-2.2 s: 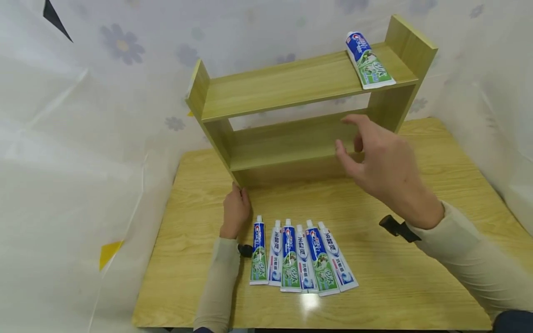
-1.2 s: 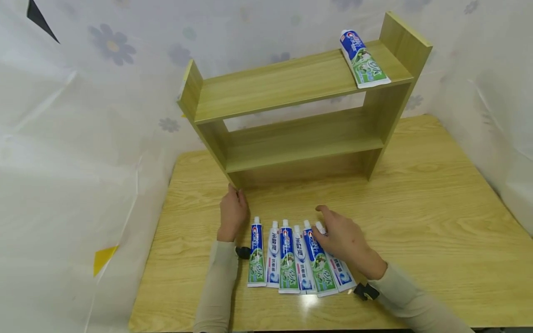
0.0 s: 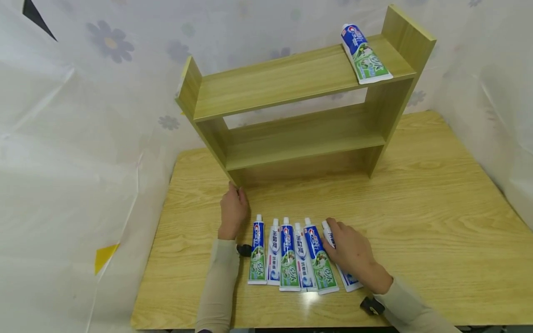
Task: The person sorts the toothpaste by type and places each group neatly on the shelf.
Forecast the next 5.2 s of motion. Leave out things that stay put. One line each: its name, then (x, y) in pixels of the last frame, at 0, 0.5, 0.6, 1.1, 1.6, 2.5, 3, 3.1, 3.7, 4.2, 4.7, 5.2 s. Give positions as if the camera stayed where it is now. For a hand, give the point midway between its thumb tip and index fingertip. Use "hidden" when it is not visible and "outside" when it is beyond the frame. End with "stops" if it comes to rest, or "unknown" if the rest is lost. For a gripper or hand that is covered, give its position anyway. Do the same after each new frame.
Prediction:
white and blue toothpaste tube: (340, 257) (341, 257) (341, 257) (344, 246) (352, 223) (358, 186) (359, 168) (360, 165) (355, 147) (350, 133) (349, 127) (349, 121)
right hand: (327, 230) (328, 230) (329, 229) (334, 218) (344, 197) (351, 161) (353, 143) (354, 140) (349, 121) (345, 107) (344, 101) (345, 101)

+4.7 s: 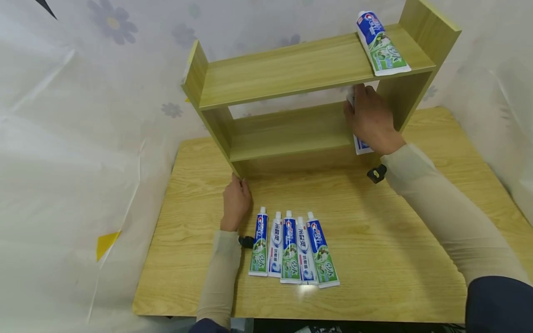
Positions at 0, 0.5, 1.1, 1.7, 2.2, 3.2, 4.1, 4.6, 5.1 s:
right hand: (355, 94) (355, 94) (354, 96) (363, 100) (350, 136) (325, 203) (312, 221) (313, 222) (315, 226)

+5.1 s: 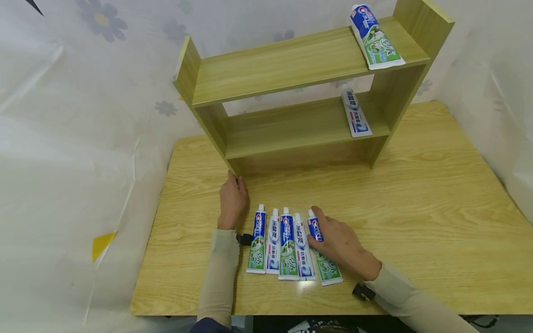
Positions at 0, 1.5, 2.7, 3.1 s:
blue and green Crest toothpaste tube: (322, 248) (340, 200) (335, 123) (332, 94)
right hand: (313, 222) (330, 172) (327, 86) (326, 51)

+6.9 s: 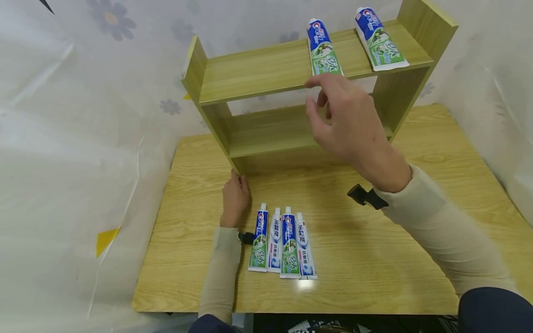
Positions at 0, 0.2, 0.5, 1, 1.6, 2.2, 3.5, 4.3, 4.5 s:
white and blue toothpaste tube: (304, 246) (304, 246) (304, 246) (304, 246) (304, 246) (304, 246) (311, 249) (313, 244) (316, 237)
right hand: (311, 93) (308, 117) (304, 145) (298, 171) (290, 198) (292, 213) (301, 231) (303, 225) (305, 217)

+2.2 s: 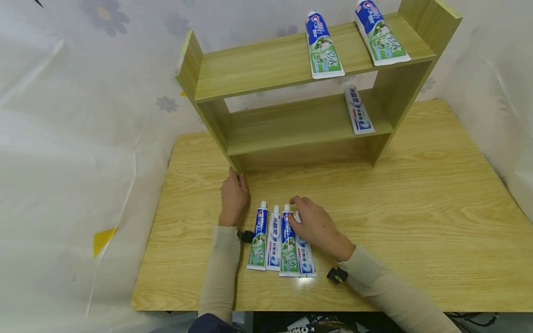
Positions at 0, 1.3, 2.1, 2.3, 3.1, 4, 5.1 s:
white and blue toothpaste tube: (303, 245) (310, 248) (313, 242) (315, 236) (328, 182) (329, 135) (322, 117)
right hand: (291, 211) (300, 228) (302, 222) (304, 215) (316, 158) (317, 111) (311, 97)

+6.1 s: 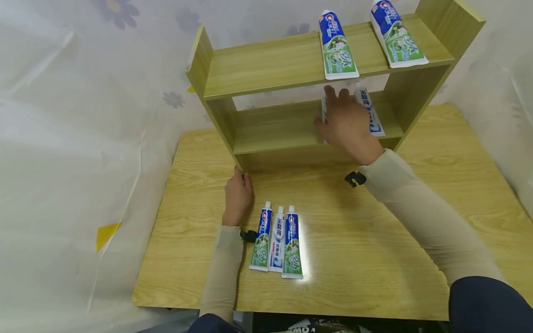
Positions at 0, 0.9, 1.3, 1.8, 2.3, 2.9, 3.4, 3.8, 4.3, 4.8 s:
blue and green Crest toothpaste tube: (292, 243) (292, 243) (292, 243) (292, 243) (293, 244) (293, 244) (294, 244) (297, 244) (303, 235) (304, 220)
right hand: (326, 102) (304, 165) (292, 199) (287, 222) (287, 226) (285, 230) (285, 231) (286, 230) (291, 221) (294, 205)

